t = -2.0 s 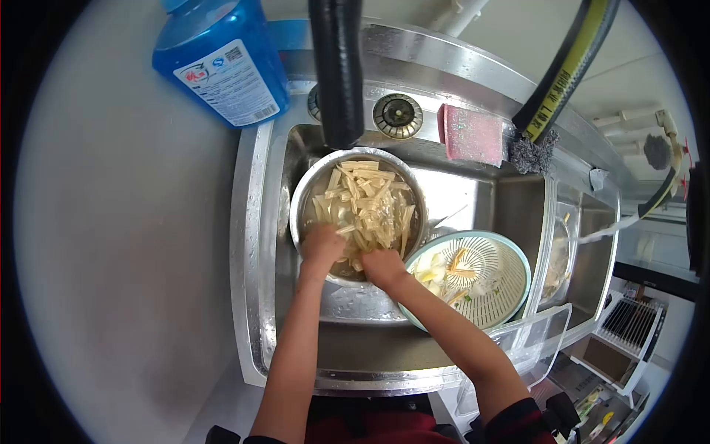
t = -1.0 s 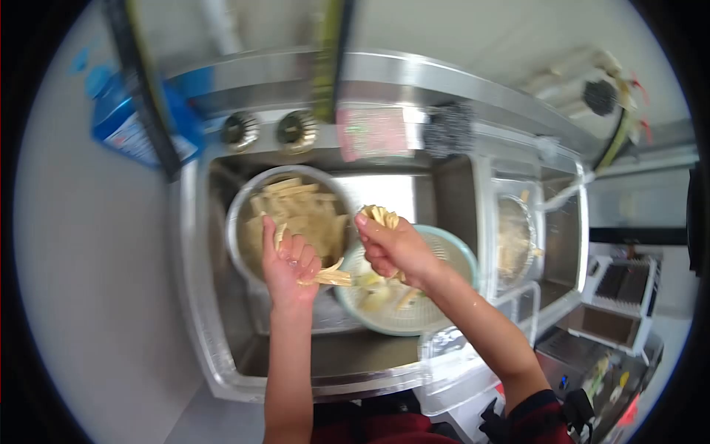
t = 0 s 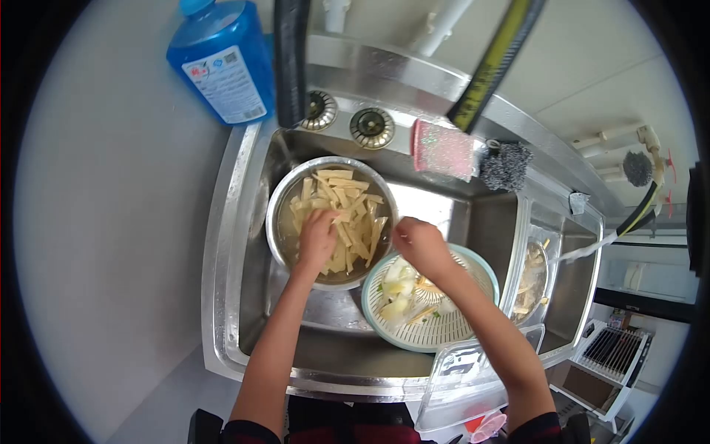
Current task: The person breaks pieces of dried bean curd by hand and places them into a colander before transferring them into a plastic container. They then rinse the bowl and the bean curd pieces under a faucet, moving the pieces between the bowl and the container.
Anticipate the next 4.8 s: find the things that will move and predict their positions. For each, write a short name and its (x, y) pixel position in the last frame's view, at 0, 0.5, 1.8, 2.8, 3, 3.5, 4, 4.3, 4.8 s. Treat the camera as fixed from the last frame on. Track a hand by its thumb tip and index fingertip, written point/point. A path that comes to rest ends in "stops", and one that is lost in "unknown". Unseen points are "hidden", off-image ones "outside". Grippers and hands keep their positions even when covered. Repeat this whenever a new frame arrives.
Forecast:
bunch of bean curd strips: hidden (290, 223) (297, 264) (297, 213) (292, 236) (383, 283) (558, 288) hidden hidden
bunch of bean curd strips: hidden hidden (351, 219) (366, 195) (378, 215) (441, 218) (564, 285) hidden hidden
left hand: (334, 225)/(336, 212) (296, 223)/(299, 220) (298, 233)/(300, 240) (302, 217)/(299, 204) (288, 218)/(281, 199) (359, 210)/(374, 241) (587, 259)/(564, 244) (588, 274)/(582, 282) (315, 213)/(309, 199)
right hand: (397, 235)/(400, 230) (370, 214)/(384, 202) (347, 230)/(360, 230) (356, 204)/(365, 206) (373, 202)/(368, 206) (434, 215)/(423, 237) (585, 273)/(559, 272) (571, 275)/(559, 270) (348, 204)/(353, 191)

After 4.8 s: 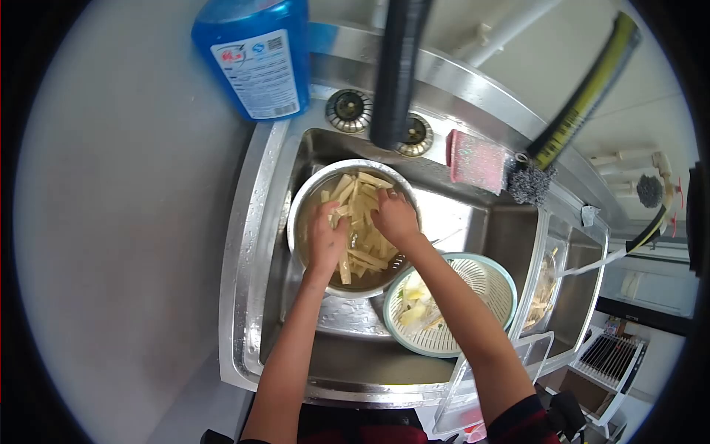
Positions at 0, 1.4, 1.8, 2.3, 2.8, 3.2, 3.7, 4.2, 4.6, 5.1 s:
bunch of bean curd strips: (338, 213) (339, 230) (329, 228) (343, 219) (418, 262) hidden hidden hidden hidden hidden
bunch of bean curd strips: hidden (368, 203) (407, 228) (407, 217) (513, 258) hidden hidden hidden hidden hidden
bunch of bean curd strips: hidden hidden hidden hidden hidden hidden (340, 253) (309, 238) (332, 234) (331, 198)
left hand: (343, 219)/(337, 205) (347, 233)/(333, 230) (336, 225)/(326, 224) (350, 222)/(340, 218) (426, 245)/(426, 260) (592, 306)/(576, 295) (352, 260)/(332, 253) (319, 242)/(320, 234) (330, 244)/(329, 231) (332, 215)/(334, 205)
right hand: (376, 210)/(381, 197) (368, 211)/(379, 201) (394, 221)/(391, 221) (395, 199)/(392, 203) (501, 250)/(492, 270) (585, 287)/(568, 282) (411, 271)/(405, 264) (395, 255)/(397, 251) (383, 208)/(389, 202) (368, 219)/(375, 214)

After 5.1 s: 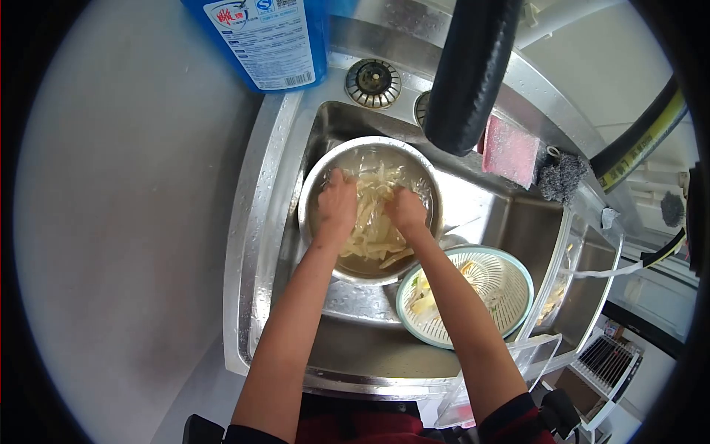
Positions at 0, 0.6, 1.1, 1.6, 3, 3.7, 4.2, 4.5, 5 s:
bunch of bean curd strips: (347, 178) (336, 197) (337, 233) (424, 274) hidden hidden hidden hidden hidden
bunch of bean curd strips: (389, 194) (397, 206) (424, 205) (513, 248) hidden hidden hidden hidden hidden
bunch of bean curd strips: hidden hidden hidden hidden (330, 199) (342, 194) (351, 207) (355, 221) (324, 242)
bunch of bean curd strips: hidden hidden hidden hidden hidden (401, 173) (383, 208) (397, 198) (364, 217)
left hand: (347, 195)/(349, 185) (337, 210)/(325, 184) (335, 209)/(337, 205) (403, 202)/(407, 245) (342, 204)/(337, 200) (352, 195)/(343, 195) (357, 213)/(342, 204) (363, 226)/(351, 219) (322, 215)/(324, 212)
right hand: (386, 202)/(393, 196) (396, 211)/(406, 201) (412, 201)/(408, 200) (496, 248)/(494, 261) (395, 215)/(401, 218) (393, 174)/(401, 176) (384, 217)/(388, 213) (389, 202)/(393, 199) (357, 225)/(364, 215)

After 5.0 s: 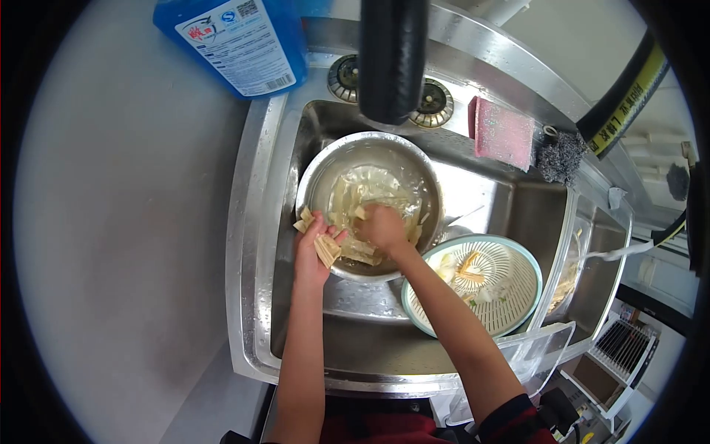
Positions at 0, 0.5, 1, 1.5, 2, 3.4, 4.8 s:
bunch of bean curd strips: (322, 241) (361, 202) (356, 211) (366, 197) (401, 266) hidden hidden
bunch of bean curd strips: (362, 213) (418, 210) (452, 220) (468, 233) (516, 233) hidden hidden
left hand: (317, 214)/(320, 211) (368, 213)/(353, 206) (364, 219)/(351, 209) (370, 207)/(358, 198) (388, 199)/(393, 232) (314, 238)/(301, 213) (327, 250)/(324, 233)
right hand: (356, 222)/(362, 212) (414, 194)/(407, 192) (448, 201)/(443, 192) (462, 220)/(456, 210) (501, 218)/(504, 250) (358, 234)/(362, 227) (384, 208)/(378, 204)

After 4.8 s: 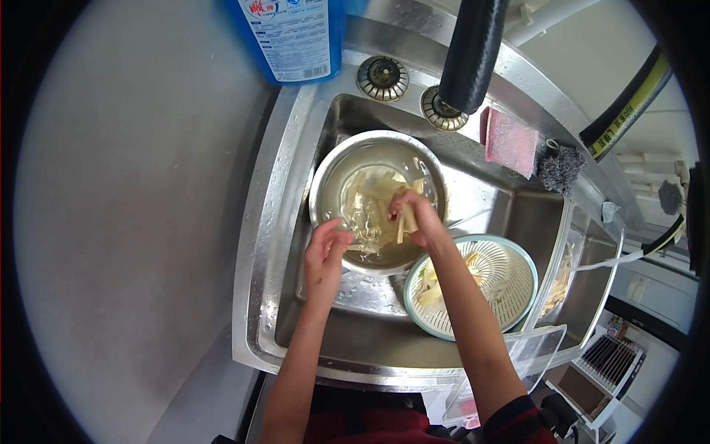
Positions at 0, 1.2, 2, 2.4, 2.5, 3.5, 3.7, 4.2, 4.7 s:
bunch of bean curd strips: hidden (360, 216) (359, 186) (365, 203) (358, 205) (459, 247) (498, 268) hidden hidden
bunch of bean curd strips: (405, 214) (408, 193) (395, 204) (385, 189) (385, 186) (488, 241) (554, 270) (579, 301) hidden
left hand: (342, 238)/(340, 221) (366, 224)/(356, 221) (367, 196)/(359, 187) (361, 214)/(358, 199) (359, 217)/(352, 201) (466, 258)/(471, 229) (510, 259)/(512, 238) (614, 268)/(599, 277) (366, 237)/(369, 225)
right hand: (396, 203)/(390, 200) (410, 201)/(415, 197) (393, 208)/(403, 198) (392, 196)/(390, 190) (390, 193)/(388, 192) (473, 251)/(468, 242) (551, 265)/(541, 257) (583, 287)/(580, 282) (482, 253)/(480, 243)

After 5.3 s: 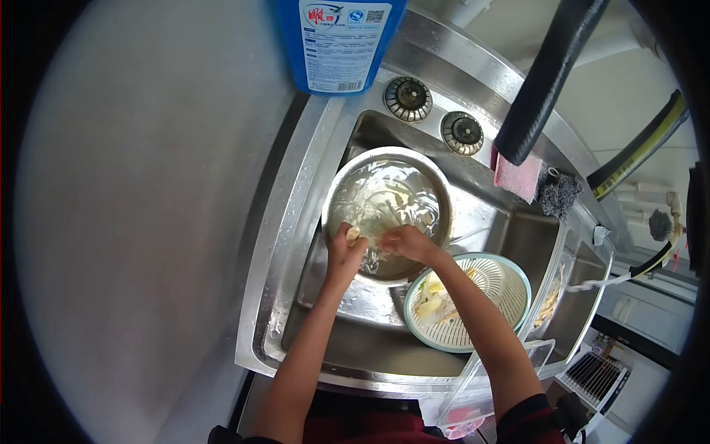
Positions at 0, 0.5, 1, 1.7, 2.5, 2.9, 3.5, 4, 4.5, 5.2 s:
bunch of bean curd strips: (353, 234) (355, 244) (362, 251) (383, 228) (384, 236) (396, 239) (359, 223) (345, 226) (559, 302) hidden
bunch of bean curd strips: hidden hidden (395, 204) (408, 214) (438, 223) (452, 224) (455, 213) (480, 219) (575, 297) hidden
left hand: (363, 241)/(359, 234) (372, 244)/(366, 246) (377, 250)/(372, 251) (391, 234)/(379, 223) (392, 240)/(385, 231) (390, 248)/(388, 243) (370, 225)/(374, 209) (357, 210)/(362, 238) (576, 287)/(567, 291) (452, 371)/(454, 354)
right hand: (380, 244)/(385, 245) (388, 215)/(393, 208) (402, 210)/(405, 206) (411, 218)/(417, 216) (413, 239)/(412, 238) (422, 239)/(423, 234) (452, 193)/(445, 187) (472, 199)/(467, 229) (582, 284)/(568, 279) (549, 364)/(542, 360)

